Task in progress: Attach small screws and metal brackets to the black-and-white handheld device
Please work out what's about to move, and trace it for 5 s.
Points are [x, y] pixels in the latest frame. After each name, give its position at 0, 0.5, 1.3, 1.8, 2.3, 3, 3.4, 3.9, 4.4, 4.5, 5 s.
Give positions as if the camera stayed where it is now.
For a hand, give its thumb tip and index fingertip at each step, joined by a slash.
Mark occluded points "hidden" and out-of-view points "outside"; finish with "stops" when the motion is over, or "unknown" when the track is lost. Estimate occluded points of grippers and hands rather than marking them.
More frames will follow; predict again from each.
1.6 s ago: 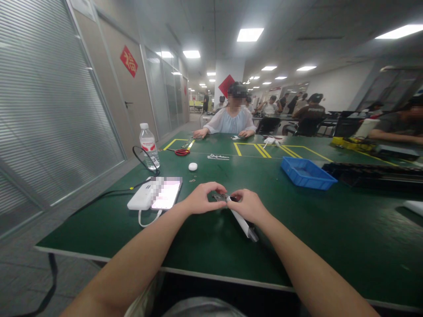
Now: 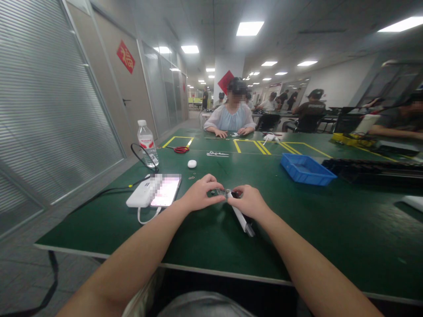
left hand: [224, 199]/[225, 191] [219, 198]/[224, 188] [222, 204]/[223, 193] [222, 202]/[223, 194] [224, 204]/[224, 195] [211, 194]/[218, 193] [212, 194]/[215, 195] [216, 190]/[219, 190] [220, 197]/[223, 195] stops

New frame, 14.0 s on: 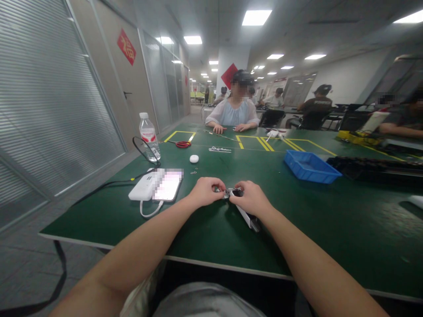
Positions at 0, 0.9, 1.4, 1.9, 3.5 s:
black-and-white handheld device: [245, 213] [245, 213] [245, 213] [244, 213] [262, 192]
small metal bracket: [225, 194] [224, 194] [225, 194] [226, 194] [246, 171]
left hand: [224, 194]/[225, 192] [225, 194]/[225, 189] [226, 195]/[222, 192] [226, 194]/[222, 194] [226, 194]/[226, 183]
right hand: [231, 197]/[235, 189] [231, 197]/[235, 189] [231, 196]/[234, 189] [230, 197]/[234, 190] [252, 180]/[250, 179]

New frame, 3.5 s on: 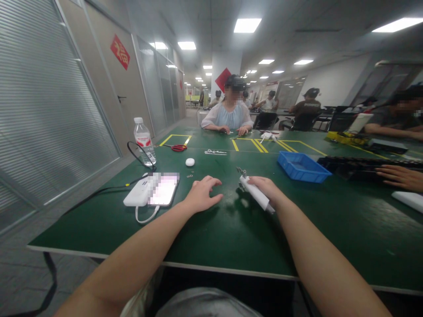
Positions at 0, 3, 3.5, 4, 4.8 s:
black-and-white handheld device: [257, 194] [384, 224] [383, 224] stops
small metal bracket: [241, 173] [364, 201] stops
left hand: [222, 196]/[222, 186] [221, 201]/[221, 197] stops
right hand: [247, 182]/[245, 181] [378, 214]/[387, 217] [390, 222]/[391, 224] [365, 199]/[367, 199] [330, 192]/[328, 193]

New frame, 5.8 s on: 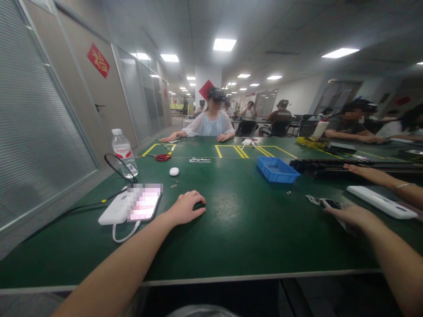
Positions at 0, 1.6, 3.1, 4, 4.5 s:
black-and-white handheld device: hidden [331, 202] [308, 192] [210, 193] [218, 186]
small metal bracket: [313, 200] [313, 200] [313, 200] [219, 200] [192, 200]
left hand: [205, 209]/[206, 205] [205, 210]/[206, 205] [205, 210]/[206, 205] [205, 209]/[198, 189] [207, 209]/[199, 186]

